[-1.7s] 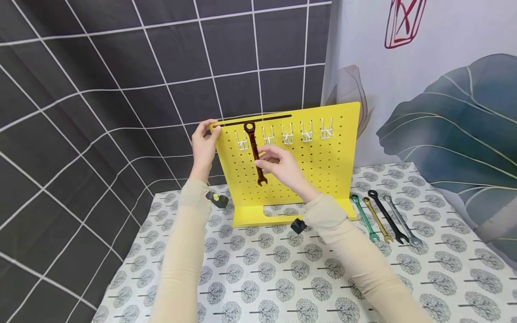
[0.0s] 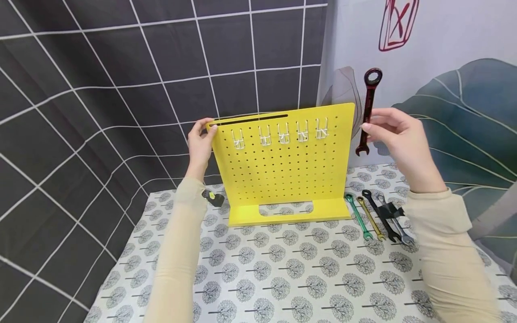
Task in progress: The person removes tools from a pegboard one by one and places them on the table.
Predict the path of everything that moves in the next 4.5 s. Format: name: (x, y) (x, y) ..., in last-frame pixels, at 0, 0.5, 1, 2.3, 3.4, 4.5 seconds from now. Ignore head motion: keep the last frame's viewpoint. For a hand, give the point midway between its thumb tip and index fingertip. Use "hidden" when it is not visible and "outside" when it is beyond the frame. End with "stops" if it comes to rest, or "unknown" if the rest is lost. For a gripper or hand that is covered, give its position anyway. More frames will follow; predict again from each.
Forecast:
dark red combination wrench: (368, 112) (392, 119) (406, 133) (414, 181) (407, 206) (402, 213)
right hand: (370, 120) (394, 125) (410, 137) (417, 181) (413, 204) (407, 209)

